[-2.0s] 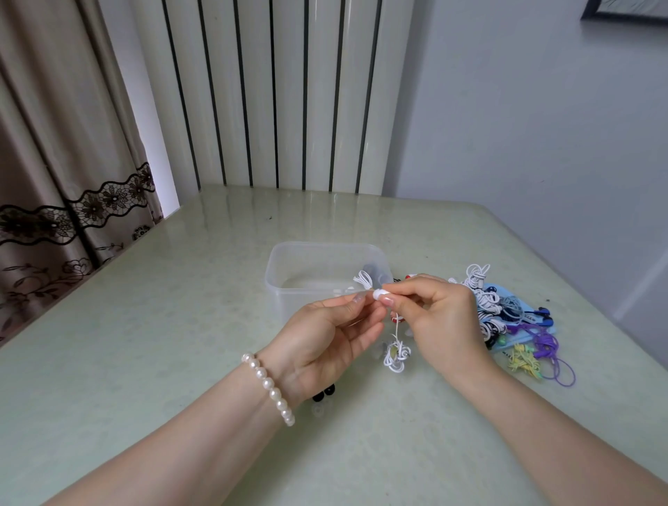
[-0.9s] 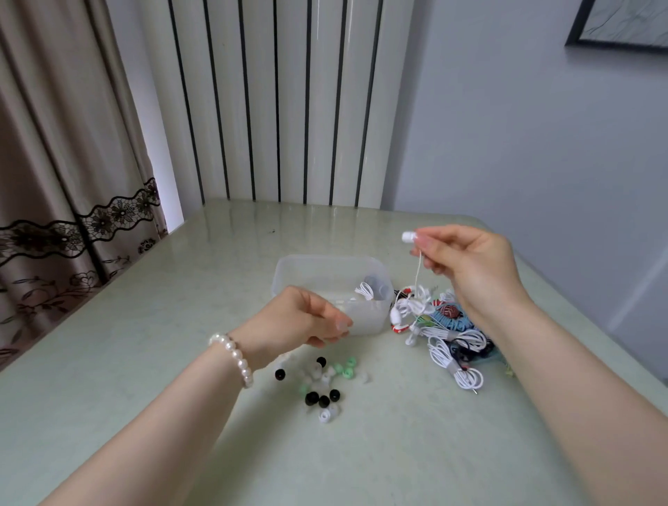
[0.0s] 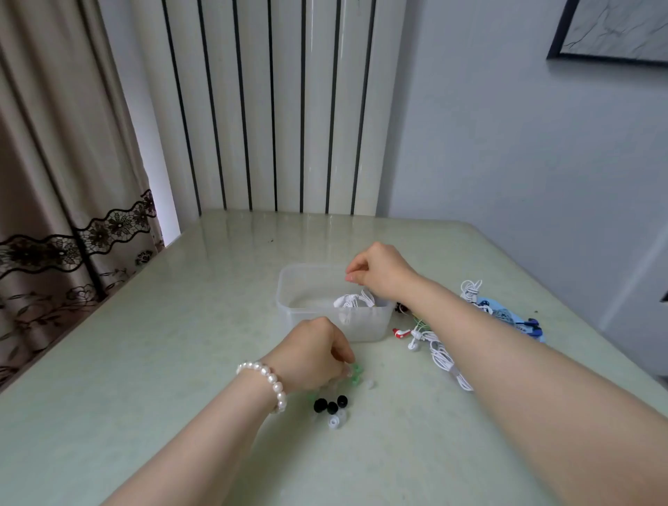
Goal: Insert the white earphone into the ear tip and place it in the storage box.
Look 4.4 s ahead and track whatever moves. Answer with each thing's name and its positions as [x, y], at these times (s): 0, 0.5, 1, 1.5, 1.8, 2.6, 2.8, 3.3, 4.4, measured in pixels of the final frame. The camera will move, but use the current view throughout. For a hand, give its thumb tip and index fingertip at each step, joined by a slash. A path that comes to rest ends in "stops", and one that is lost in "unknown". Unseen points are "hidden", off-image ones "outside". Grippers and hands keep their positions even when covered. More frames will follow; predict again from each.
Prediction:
white earphone with long tied cable bundle: [423, 335] [423, 335] [456, 338] [435, 306] [426, 308] [456, 372] [451, 372] [438, 365] [425, 379]
left hand: [347, 364]/[357, 365] [354, 363]/[359, 366] [358, 359]/[361, 360] [360, 293]/[374, 296] [379, 300]/[404, 319] [381, 321]/[393, 335] [367, 316]/[388, 329] [330, 335]/[334, 334] [341, 369]/[347, 366]
right hand: [347, 277]/[346, 274] [440, 320]/[443, 315] [458, 333]/[468, 328] [426, 280]/[441, 281] [420, 278]/[432, 282] [377, 349]/[376, 334] [377, 346]/[369, 327] [386, 323]/[388, 325] [378, 339]/[382, 342]

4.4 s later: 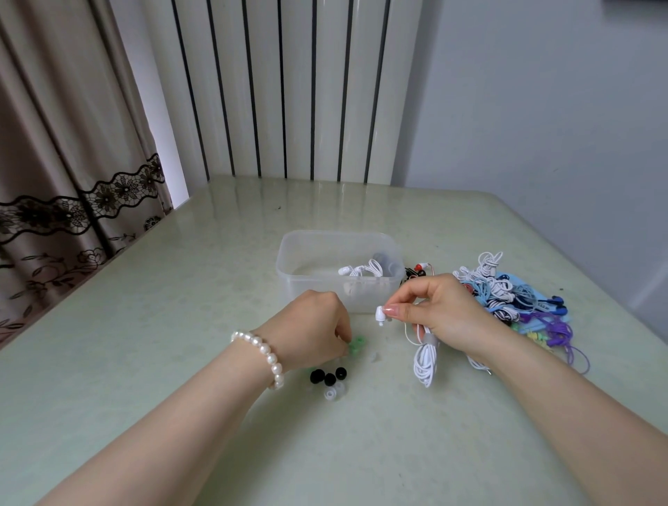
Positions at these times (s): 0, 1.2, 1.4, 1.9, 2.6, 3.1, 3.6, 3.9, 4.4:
white earphone with long tied cable bundle: [425, 356] [423, 355] [421, 355] [423, 338] [448, 351] [442, 353] [438, 353] [436, 354] [426, 355]
left hand: [342, 340]/[349, 338] [333, 342]/[339, 342] [343, 320]/[344, 324] [376, 288]/[389, 289] [373, 295]/[388, 290] [374, 301]/[380, 293] [373, 298]/[380, 293] [374, 299]/[383, 296] [371, 296]/[382, 290]
right hand: [383, 311]/[386, 314] [383, 309]/[385, 311] [383, 308]/[385, 310] [396, 282]/[395, 287] [393, 284]/[388, 281] [388, 291]/[386, 281] [387, 293]/[389, 288] stops

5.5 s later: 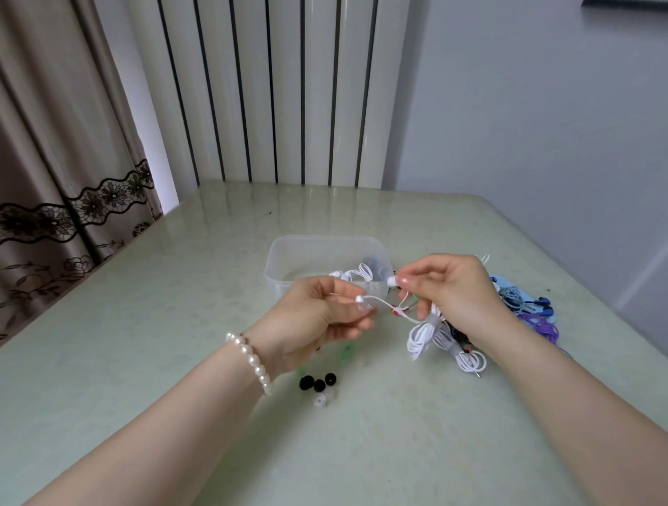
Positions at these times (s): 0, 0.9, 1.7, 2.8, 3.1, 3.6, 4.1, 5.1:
white earphone with long tied cable bundle: [424, 331] [400, 364] [406, 355] [406, 338] [405, 338] [400, 346] [400, 343] [388, 339]
translucent ear tip: hidden hidden [321, 357] [368, 306] [368, 306] [368, 306] [375, 296] hidden
left hand: [368, 313]/[368, 302] [360, 314]/[355, 313] [323, 351]/[329, 351] [363, 316]/[372, 301] [363, 316]/[369, 305] [360, 314]/[365, 304] [361, 312]/[372, 293] [336, 298]/[342, 299]
right hand: [397, 281]/[396, 279] [362, 328]/[356, 313] [385, 309]/[372, 303] [378, 305]/[371, 284] [376, 305]/[369, 287] [376, 304]/[370, 302] [377, 296]/[371, 289] [396, 347]/[390, 337]

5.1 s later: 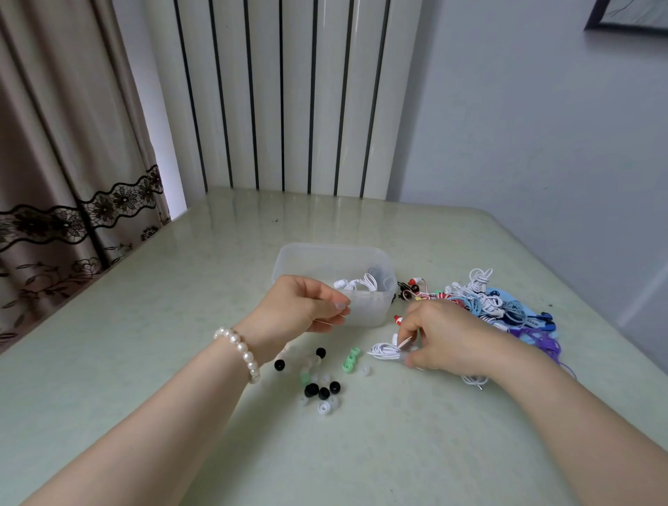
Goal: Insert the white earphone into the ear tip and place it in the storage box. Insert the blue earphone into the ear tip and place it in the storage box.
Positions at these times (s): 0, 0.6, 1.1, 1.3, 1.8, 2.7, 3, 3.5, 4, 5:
white earphone with long tied cable bundle: [392, 349] [335, 247] [320, 274] [314, 283] stops
light blue coiled earphone: [472, 305] [472, 305] [472, 305] [472, 305] [472, 305] [414, 270] [365, 297] [371, 310] [394, 315] [409, 345]
left hand: [342, 307]/[348, 308] [297, 269]/[305, 267] [320, 281]/[327, 280] [341, 302]/[346, 304] [352, 321]/[357, 323] [349, 332]/[353, 324] [351, 350]/[368, 326] [359, 332]/[368, 327] [385, 332]/[393, 329] [385, 316]/[392, 330]
right hand: [399, 358]/[393, 348] [331, 257]/[340, 240] [360, 255]/[364, 246] [422, 273]/[423, 267] [442, 279]/[455, 280] [418, 242]/[424, 255] [353, 315]/[371, 296] [362, 319]/[373, 295] [379, 302]/[403, 290] [382, 331]/[380, 322]

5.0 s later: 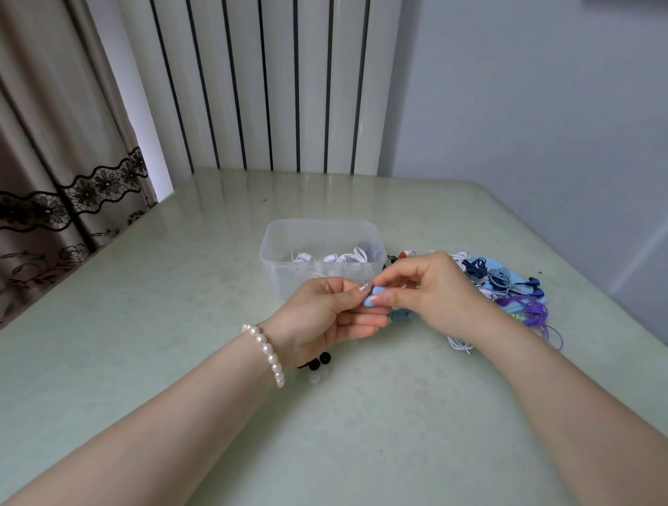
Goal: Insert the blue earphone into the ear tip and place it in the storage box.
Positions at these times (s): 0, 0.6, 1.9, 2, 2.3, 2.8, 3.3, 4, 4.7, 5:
light blue coiled earphone: [392, 308] [408, 321] [395, 316] [394, 316] [391, 322] [391, 317] [384, 327] [393, 363] [375, 365] [381, 345]
translucent ear tip: hidden [356, 344] [363, 284] [363, 284] [364, 285] [366, 274] [363, 279] hidden hidden hidden
left hand: [372, 285]/[380, 299] [360, 337]/[365, 325] [358, 291]/[364, 283] [358, 291]/[363, 283] [359, 292]/[366, 285] [357, 281]/[366, 274] [362, 283]/[369, 279] [332, 292]/[332, 294] [295, 307]/[299, 301] [312, 331]/[316, 327]
right hand: [370, 300]/[367, 291] [391, 281]/[385, 273] [374, 283]/[365, 271] [373, 283]/[364, 271] [372, 284]/[362, 273] [374, 273]/[364, 266] [369, 281]/[361, 270] [417, 345]/[408, 336] [360, 384]/[358, 363] [357, 327]/[364, 331]

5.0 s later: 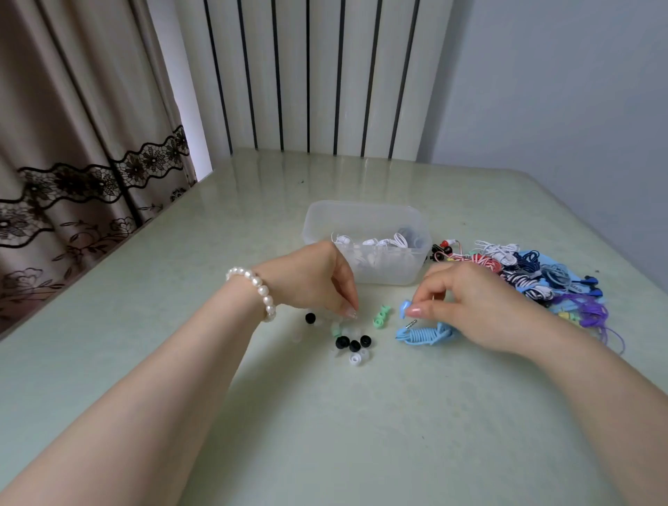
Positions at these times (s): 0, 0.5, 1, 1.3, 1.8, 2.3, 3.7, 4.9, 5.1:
light blue coiled earphone: [424, 333] [435, 311] [443, 309] [464, 312] [446, 316] [446, 313] [441, 306] [437, 287] [438, 229]
translucent ear tip: hidden [356, 333] [358, 314] [389, 279] [405, 267] [407, 271] [413, 255] [436, 233] [465, 152]
left hand: [353, 314]/[358, 310] [357, 327]/[361, 327] [356, 313]/[357, 314] [384, 285]/[386, 277] [398, 274]/[408, 266] [399, 275]/[406, 269] [404, 266]/[413, 257] [352, 301]/[355, 296] [347, 300]/[351, 296]
right hand: [401, 313]/[408, 317] [431, 273]/[424, 260] [450, 267]/[431, 250] [468, 246]/[433, 239] [418, 265]/[417, 260] [416, 270]/[416, 265] [423, 258]/[419, 252] [451, 239]/[444, 222] [462, 186]/[453, 159]

